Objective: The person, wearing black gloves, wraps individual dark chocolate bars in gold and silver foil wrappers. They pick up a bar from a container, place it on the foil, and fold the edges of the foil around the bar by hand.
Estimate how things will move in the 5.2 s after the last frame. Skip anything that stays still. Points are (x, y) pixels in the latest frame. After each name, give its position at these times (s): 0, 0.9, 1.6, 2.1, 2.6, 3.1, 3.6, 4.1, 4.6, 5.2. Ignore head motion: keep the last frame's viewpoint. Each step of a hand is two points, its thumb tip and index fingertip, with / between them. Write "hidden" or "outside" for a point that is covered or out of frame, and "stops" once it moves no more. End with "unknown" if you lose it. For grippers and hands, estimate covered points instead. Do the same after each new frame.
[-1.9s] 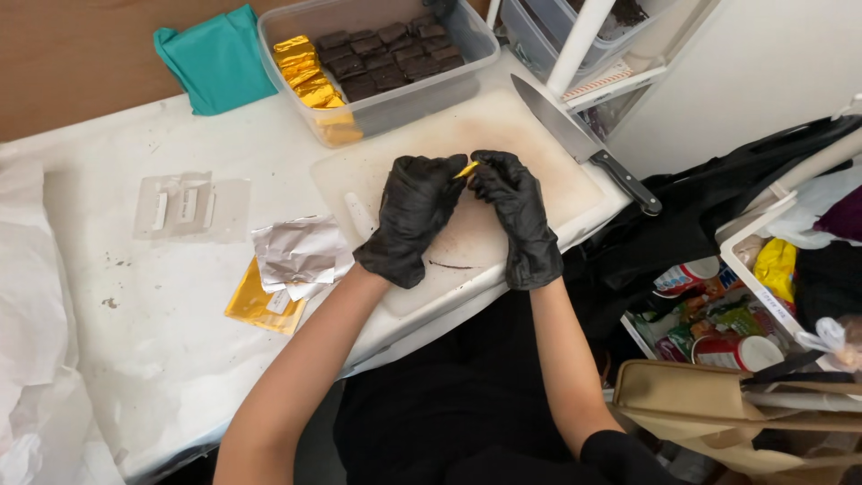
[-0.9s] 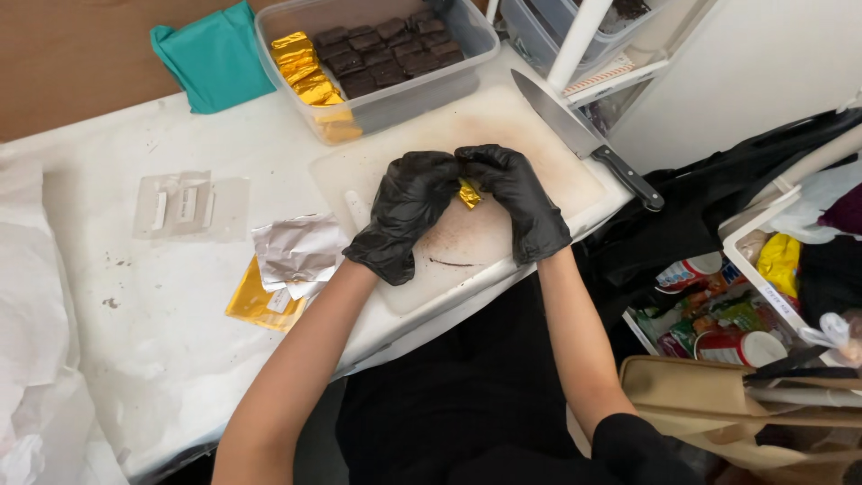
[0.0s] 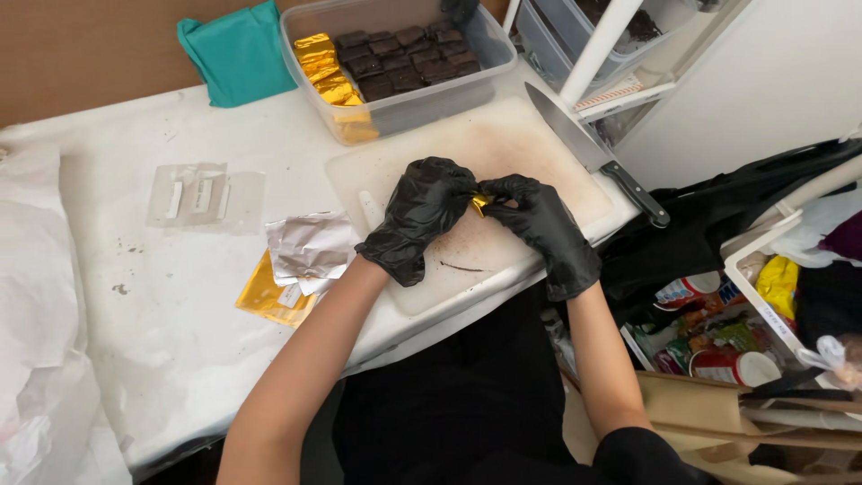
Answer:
left hand: (476, 196)/(478, 180) (481, 206)/(479, 177) (474, 210)/(476, 182) (477, 211)/(476, 190) (475, 212)/(478, 187) (478, 214)/(481, 192) (488, 215)/(487, 187) (484, 205)/(489, 195) (473, 204)/(476, 178) (473, 203)/(476, 185)
right hand: (476, 209)/(480, 187) (489, 203)/(496, 201) (496, 205)/(499, 191) stops

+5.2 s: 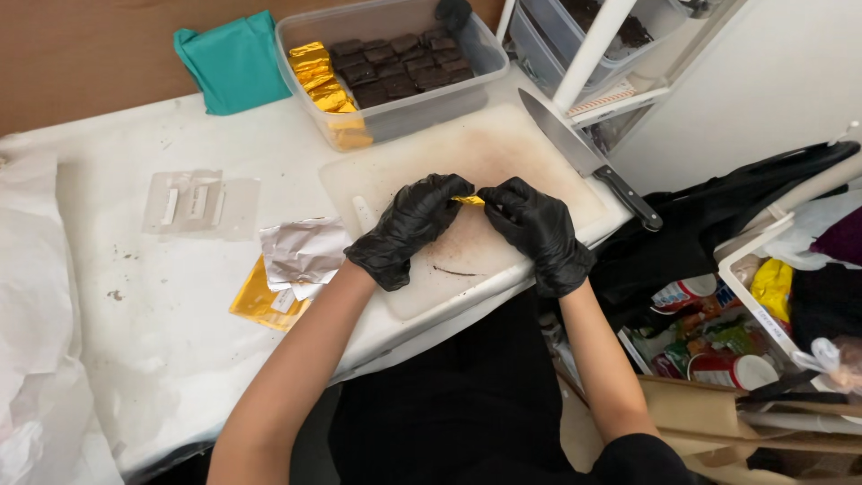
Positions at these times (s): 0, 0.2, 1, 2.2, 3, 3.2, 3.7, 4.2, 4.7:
left hand: (466, 206)/(469, 188) (464, 210)/(468, 189) (466, 208)/(466, 174) (467, 198)/(466, 173) (460, 200)/(464, 180) (467, 206)/(469, 183) (468, 197)/(469, 183) (461, 187)/(464, 179) (463, 185)/(464, 180)
right hand: (486, 204)/(486, 194) (490, 203)/(490, 194) (493, 198)/(493, 193) (491, 201)/(489, 189) (488, 199)/(477, 187) (488, 197)/(482, 179) (490, 202)/(479, 187) (467, 195)/(468, 176) (467, 187)/(470, 181)

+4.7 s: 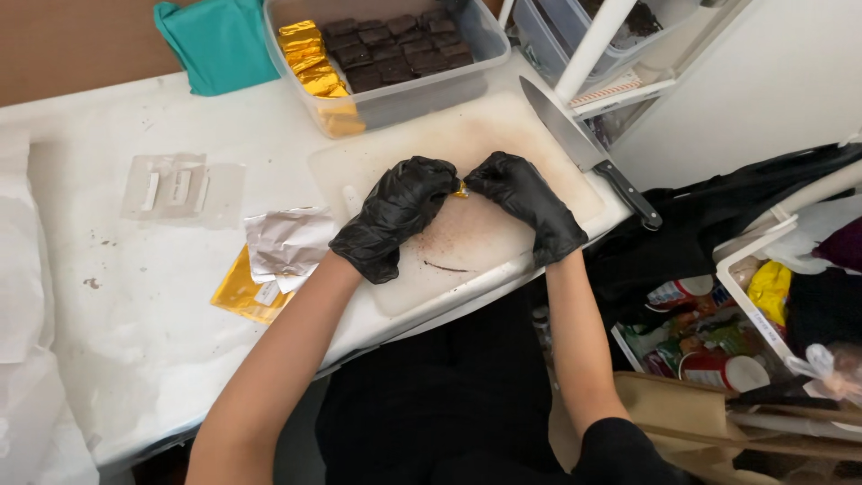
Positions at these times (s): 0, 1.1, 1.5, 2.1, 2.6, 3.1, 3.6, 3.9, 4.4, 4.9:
gold foil-wrapped chocolate bar: (459, 190) (457, 165) (461, 177) (470, 165) (467, 174) (470, 176) (464, 165) (462, 165) (443, 156) (333, 38)
left hand: (461, 177)/(462, 172) (454, 174)/(449, 150) (464, 187)/(454, 159) (445, 184)/(453, 171) (455, 191)/(460, 165) (455, 189)/(464, 160) (451, 185)/(453, 150) (452, 182)/(455, 150) (436, 149)/(428, 132) (270, 84)/(271, 72)
right hand: (464, 178)/(468, 173) (461, 184)/(466, 155) (456, 165)/(461, 161) (451, 171)/(458, 163) (482, 154)/(474, 173) (466, 182)/(468, 167) (504, 148)/(498, 139) (472, 161)/(478, 149) (446, 171)/(454, 129) (330, 32)/(349, 13)

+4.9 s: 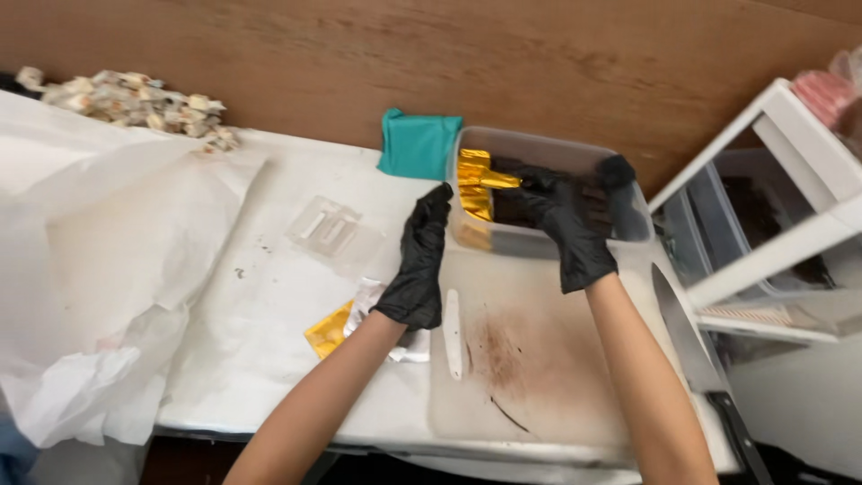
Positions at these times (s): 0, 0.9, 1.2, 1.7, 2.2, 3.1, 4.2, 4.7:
gold foil-wrapped chocolate bar: (500, 179) (476, 173) stops
silver foil wrapper sheet: (377, 318) (377, 318) (379, 312) (383, 317) (457, 345) (585, 355) (578, 359) (580, 339)
left hand: (437, 195)/(442, 185) (381, 291)/(384, 267) (365, 351)/(361, 301) (367, 347)/(369, 317) (415, 360)/(427, 334) (569, 365)/(587, 339) (559, 379)/(582, 352) (547, 347)/(567, 326)
right hand: (501, 179)/(522, 169) (420, 315)/(418, 281) (387, 364)/(401, 314) (401, 348)/(401, 327) (486, 355)/(485, 334) (601, 348)/(610, 332) (601, 344)/(602, 333) (586, 360)/(622, 330)

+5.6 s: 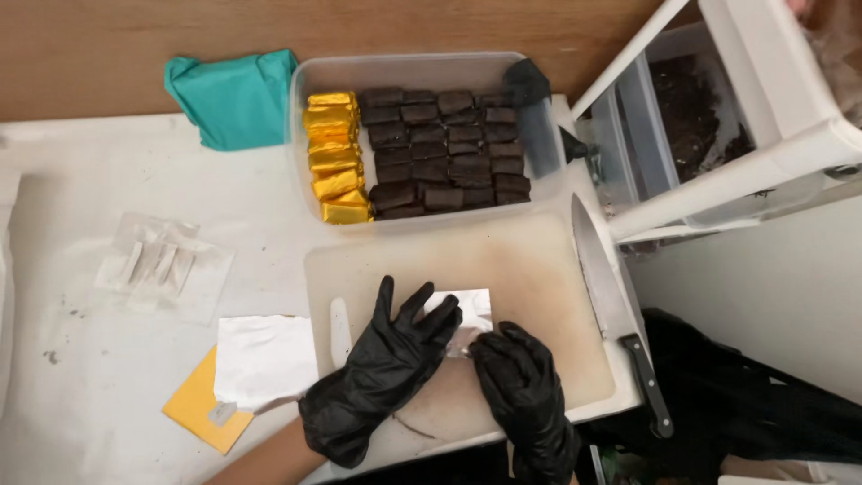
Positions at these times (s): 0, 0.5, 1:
silver foil wrapper sheet: (459, 319) (452, 336) (457, 360)
left hand: (442, 346)/(459, 311) (454, 345)/(462, 325) (406, 358)/(457, 324)
right hand: (485, 359)/(479, 343) (472, 386)/(466, 367) (459, 417)/(461, 386)

